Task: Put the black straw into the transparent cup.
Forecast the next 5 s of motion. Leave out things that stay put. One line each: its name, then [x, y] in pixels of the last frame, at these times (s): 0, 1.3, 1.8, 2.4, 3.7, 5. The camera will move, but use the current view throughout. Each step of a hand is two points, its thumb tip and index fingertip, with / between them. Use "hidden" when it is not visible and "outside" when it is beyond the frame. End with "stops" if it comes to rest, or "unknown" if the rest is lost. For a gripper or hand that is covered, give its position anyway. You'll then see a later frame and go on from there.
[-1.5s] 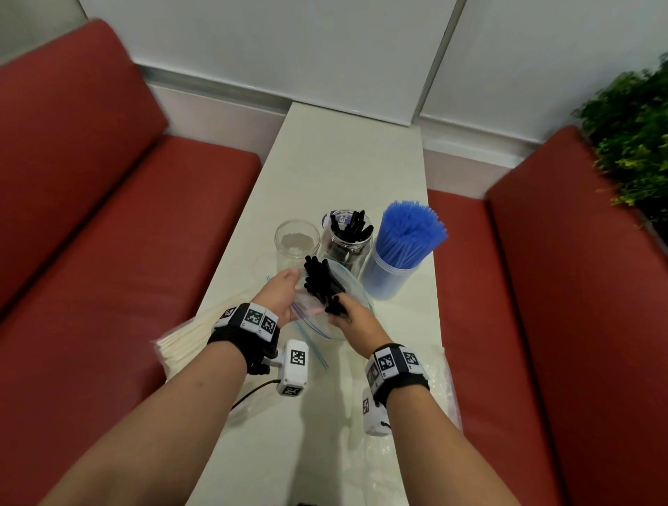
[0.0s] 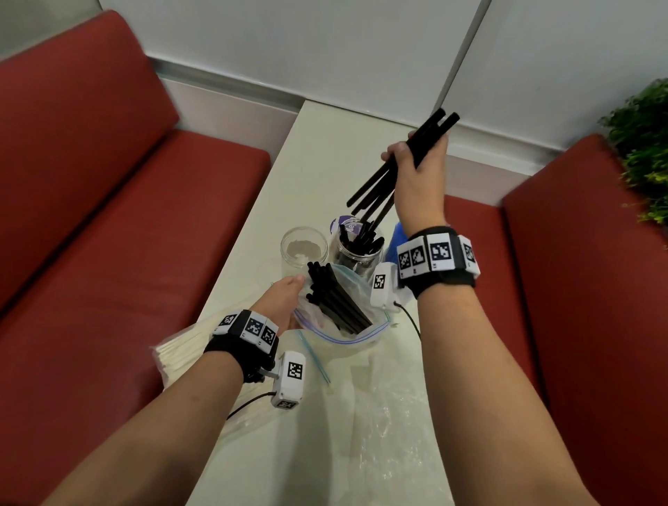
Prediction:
clear zip plastic bag: [340, 313] [332, 319] [326, 311] [333, 323] [342, 316] [338, 317]
bunch of black straws: hidden hidden [331, 288] [343, 302] [391, 189] [389, 209]
right hand: [400, 149]/[409, 139] [332, 238]/[351, 217] [340, 311]/[338, 285] [346, 319]/[348, 303] [389, 173]/[396, 167] [391, 197]/[414, 190]

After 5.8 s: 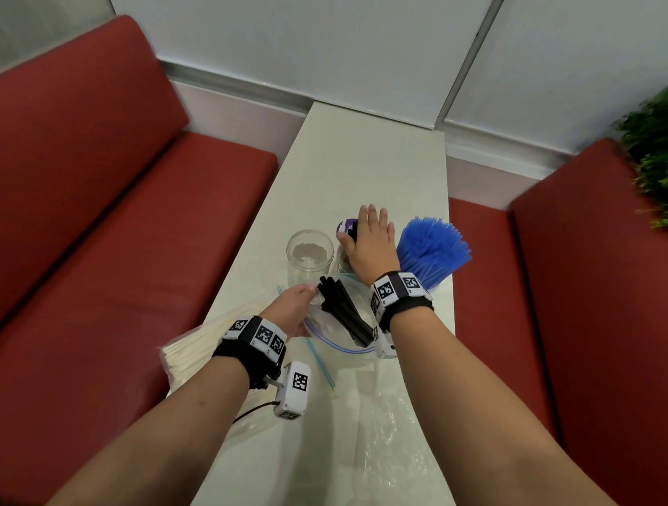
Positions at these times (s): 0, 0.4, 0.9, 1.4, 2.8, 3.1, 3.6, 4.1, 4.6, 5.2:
bunch of black straws: hidden hidden [350, 313] [357, 314] [380, 218] hidden hidden hidden hidden hidden
bunch of black straws: hidden hidden hidden hidden hidden hidden hidden hidden [339, 303] [387, 241]
left hand: [315, 286]/[325, 294] [319, 291]/[329, 297] [318, 301]/[332, 305] [306, 300]/[322, 304] [304, 284]/[317, 293] [304, 284]/[317, 292] [306, 284]/[319, 293] [308, 282]/[321, 291] [312, 288]/[321, 296] [309, 288]/[321, 295]
right hand: [342, 234]/[364, 210] [362, 275]/[352, 265] [350, 338]/[348, 313] [351, 323]/[353, 308] [372, 199]/[384, 180] [358, 236]/[364, 223] [348, 233]/[368, 216] [346, 269]/[336, 265] [338, 325]/[340, 308] [378, 234]/[378, 228]

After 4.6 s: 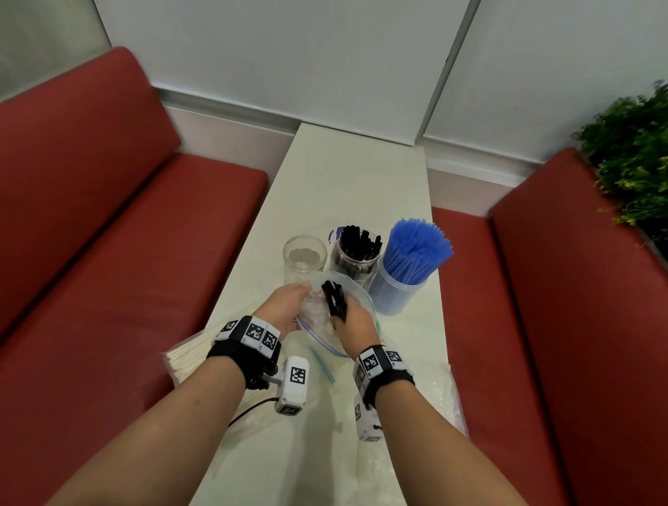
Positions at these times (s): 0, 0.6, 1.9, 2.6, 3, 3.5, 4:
clear zip plastic bag: [326, 315] [340, 312] [338, 311] [338, 312] [338, 312] [336, 313] [329, 317]
bunch of black straws: [335, 299] [376, 235] [405, 202] [406, 213] [390, 221] hidden hidden
right hand: [334, 319]/[335, 305] [368, 229]/[368, 225] [401, 197]/[407, 193] [403, 208]/[416, 203] [382, 223]/[387, 215] [349, 226]/[356, 214] [345, 290]/[342, 285]

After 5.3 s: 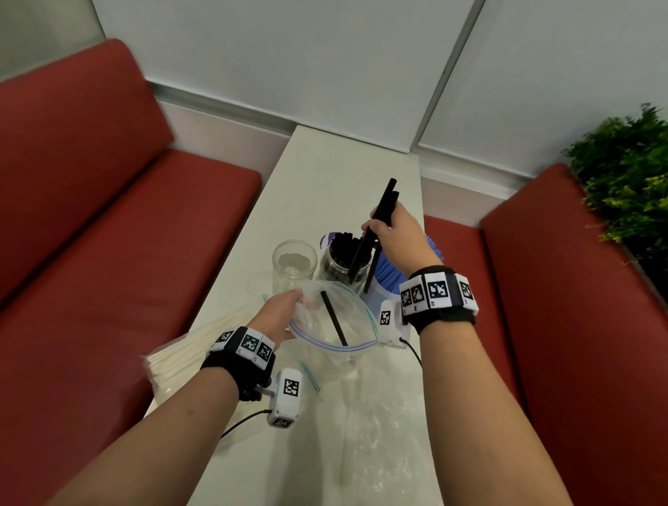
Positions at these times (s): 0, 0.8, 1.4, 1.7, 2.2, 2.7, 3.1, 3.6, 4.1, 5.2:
clear zip plastic bag: [334, 320] [331, 320] [331, 321] [330, 322] [330, 324] [331, 326] [328, 325] [322, 329] [311, 318] [325, 332]
bunch of black straws: [374, 230] [365, 211] [378, 211] [378, 215] [387, 224] [399, 218] [386, 233] hidden hidden hidden
single black straw: [334, 318] [334, 318] [334, 318] [334, 318] [334, 318] [334, 318] [334, 318] [334, 318] [331, 308] [379, 219]
right hand: [371, 223]/[372, 218] [359, 209]/[361, 203] [371, 191]/[371, 191] [373, 195]/[374, 195] [389, 202]/[388, 202] [404, 194]/[402, 195] [378, 218]/[378, 219] [327, 258]/[346, 236] [323, 316]/[326, 301] [377, 207]/[381, 216]

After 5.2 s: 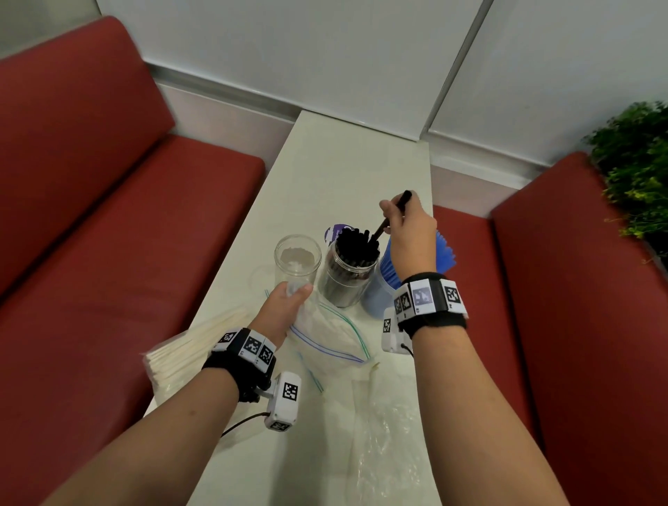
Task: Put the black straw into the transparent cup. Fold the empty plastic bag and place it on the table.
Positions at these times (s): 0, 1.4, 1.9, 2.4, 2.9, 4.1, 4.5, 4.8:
clear zip plastic bag: [329, 334] [333, 316] [356, 315] [358, 324] [339, 300] [377, 267] [361, 270] [356, 275]
left hand: [309, 283]/[308, 289] [266, 293]/[285, 274] [317, 300]/[302, 285] [370, 292]/[376, 288] [278, 212]/[316, 221] [329, 270]/[340, 247] [287, 222]/[298, 235] [281, 220]/[292, 235]
right hand: [386, 203]/[390, 212] [405, 315]/[399, 318] [426, 303]/[423, 296] [373, 279]/[387, 260] [420, 292]/[412, 297] [408, 282]/[402, 283] [428, 293]/[447, 293] [429, 291]/[425, 292]

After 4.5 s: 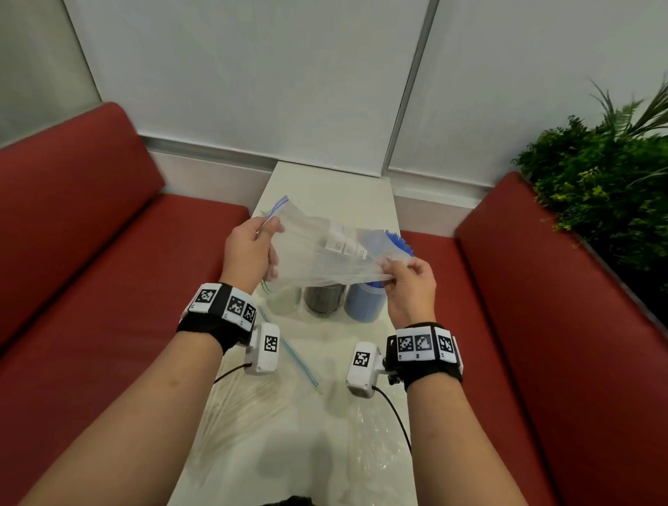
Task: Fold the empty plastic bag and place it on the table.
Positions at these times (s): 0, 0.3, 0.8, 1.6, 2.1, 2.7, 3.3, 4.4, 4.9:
clear zip plastic bag: [332, 251] [328, 256] [330, 261] [327, 240] [329, 281] [347, 283] [339, 271] [332, 269] [338, 274]
left hand: [272, 220]/[282, 230] [268, 217]/[277, 229] [269, 215]/[261, 256] [265, 202]/[268, 182] [261, 190]/[260, 192] [293, 234]/[296, 239] [276, 218]/[273, 235] [264, 219]/[259, 240] [271, 230]/[271, 243]
right hand: [385, 265]/[399, 262] [387, 264]/[383, 264] [395, 264]/[409, 276] [419, 243]/[409, 252] [425, 235]/[417, 258] [444, 248]/[425, 256] [402, 281]/[403, 279] [408, 262]/[407, 264] [411, 261]/[412, 270]

